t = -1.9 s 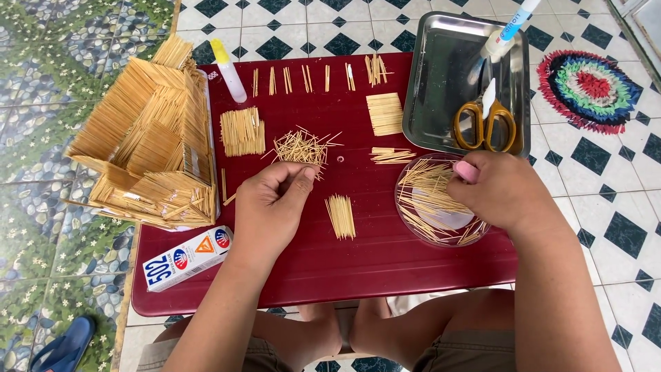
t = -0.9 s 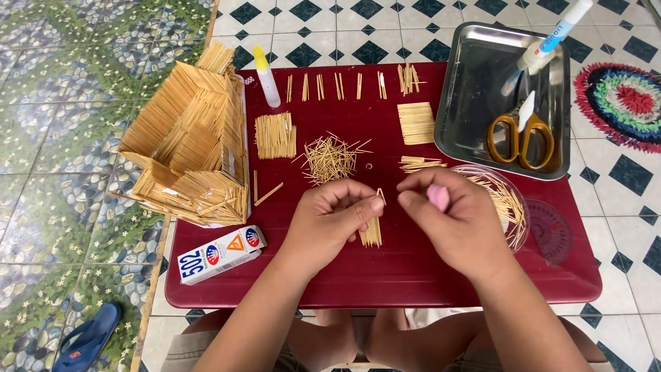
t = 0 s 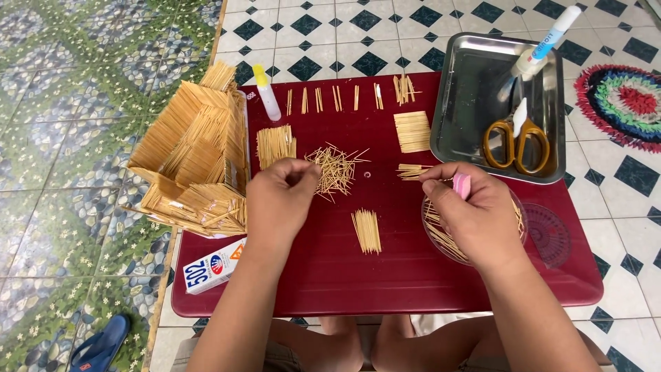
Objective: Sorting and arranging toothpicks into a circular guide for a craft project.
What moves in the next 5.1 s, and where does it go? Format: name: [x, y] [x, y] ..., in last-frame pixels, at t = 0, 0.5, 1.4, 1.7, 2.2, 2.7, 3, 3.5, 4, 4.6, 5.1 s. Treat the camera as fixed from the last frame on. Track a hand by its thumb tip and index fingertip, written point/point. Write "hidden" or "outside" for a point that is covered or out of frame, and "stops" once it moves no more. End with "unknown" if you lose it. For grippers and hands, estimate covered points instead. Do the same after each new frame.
small pink cutter: [462, 185] [495, 174] [475, 196] [485, 190] [514, 182] [484, 191] [477, 195] [487, 189] [484, 187] [505, 184] [509, 179]
left hand: [314, 173]/[317, 170] [313, 163]/[310, 158] [347, 194]/[353, 188] [347, 194]/[355, 189] [347, 193]/[353, 188] [346, 194]/[354, 189] [348, 195]/[354, 190] [348, 194]/[354, 191] [349, 195]/[355, 192] [351, 197]/[358, 196] [353, 197]/[360, 197]
right hand: [433, 188]/[424, 180] [463, 176]/[454, 169] [470, 210]/[462, 193] [476, 202]/[471, 192] [502, 197]/[498, 189] [474, 211]/[473, 195] [461, 215]/[474, 201] [466, 206]/[490, 214] [477, 203]/[490, 207] [488, 198]/[500, 200] [485, 194]/[501, 197]

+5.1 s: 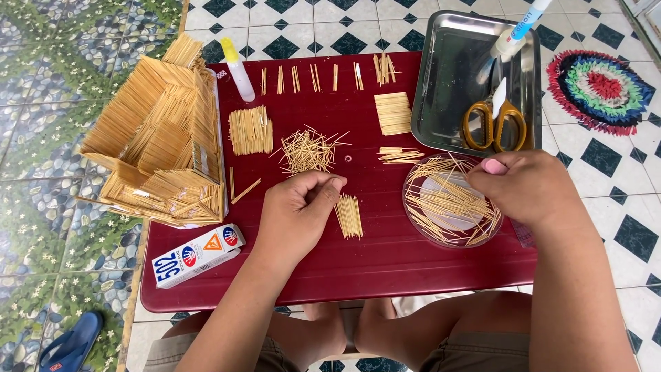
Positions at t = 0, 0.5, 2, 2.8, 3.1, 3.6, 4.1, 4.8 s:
small pink cutter: [494, 166] [493, 168] [438, 189] [499, 172] [483, 175] [478, 174] [470, 169] [426, 186]
left hand: [338, 186]/[344, 185] [340, 187]/[345, 186] [293, 155]/[286, 156] [314, 169]/[324, 165] [317, 169]/[325, 166] [317, 171]/[327, 167] [319, 173]/[328, 169] [390, 213]/[388, 205]
right hand: [470, 181]/[485, 184] [472, 186]/[477, 183] [422, 191]/[417, 177] [488, 187]/[490, 181] [472, 187]/[480, 184] [470, 185]/[483, 186] [461, 182]/[479, 182] [397, 202]/[394, 194]

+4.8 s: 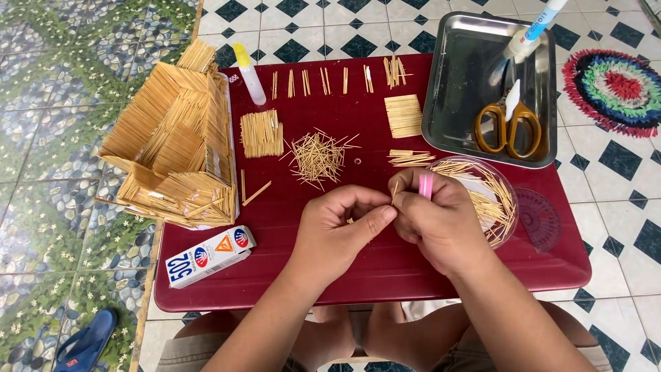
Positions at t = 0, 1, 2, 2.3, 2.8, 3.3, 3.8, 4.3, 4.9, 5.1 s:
small pink cutter: [426, 185] [510, 161] [489, 168] [473, 167] [484, 165] [481, 161] [431, 180] [398, 205] [516, 161] [502, 166]
wooden toothpick: hidden hidden hidden hidden hidden hidden [402, 182] [363, 169] [316, 153] hidden
left hand: [390, 212]/[388, 204] [297, 165]/[306, 165] [294, 166]/[306, 168] [294, 167]/[308, 169] [300, 169]/[309, 169] [294, 154]/[289, 151] [394, 208]/[382, 191] [373, 203]/[378, 199] [316, 169]/[315, 150] [317, 168]/[321, 160]
right hand: [397, 201]/[394, 194] [494, 181]/[494, 170] [480, 179]/[489, 177] [473, 187]/[489, 182] [478, 181]/[496, 178] [474, 175]/[484, 163] [405, 198]/[401, 190] [390, 205]/[386, 206] [501, 174]/[503, 163] [487, 177]/[487, 169]

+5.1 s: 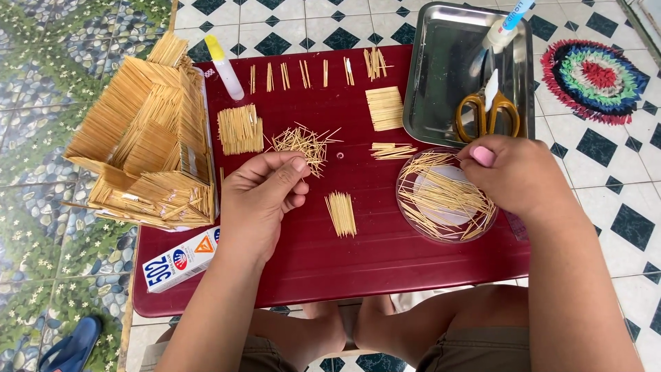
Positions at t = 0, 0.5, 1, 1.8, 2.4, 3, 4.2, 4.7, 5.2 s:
small pink cutter: [482, 156] [470, 162] [449, 165] [455, 168] [460, 160] [382, 201] [477, 168] [472, 173] [473, 173]
left hand: [296, 164]/[300, 156] [294, 160]/[300, 153] [291, 160]/[299, 156] [297, 167]/[298, 139] [278, 151]/[275, 131] [358, 196]/[360, 189] [294, 164]/[298, 148] [294, 163]/[296, 152] [284, 158]/[291, 157]
right hand: [468, 168]/[468, 160] [460, 173]/[469, 170] [445, 178]/[467, 176] [449, 179]/[476, 185] [455, 170]/[472, 169] [370, 202]/[367, 206] [465, 185]/[468, 179] [459, 194]/[470, 187] [456, 197]/[470, 190]

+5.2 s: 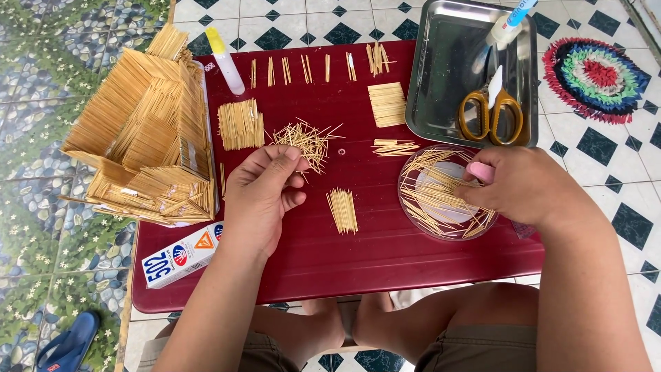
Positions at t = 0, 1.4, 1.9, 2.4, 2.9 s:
small pink cutter: [479, 172] [485, 170] [492, 170] [492, 176] [492, 178]
left hand: [289, 154]/[296, 153] [297, 154]/[302, 145] [301, 157]/[308, 148] stops
right hand: [461, 196]/[475, 188] [471, 192]/[486, 180] [485, 188]/[494, 180] [482, 195]/[493, 191] [488, 200]/[495, 193]

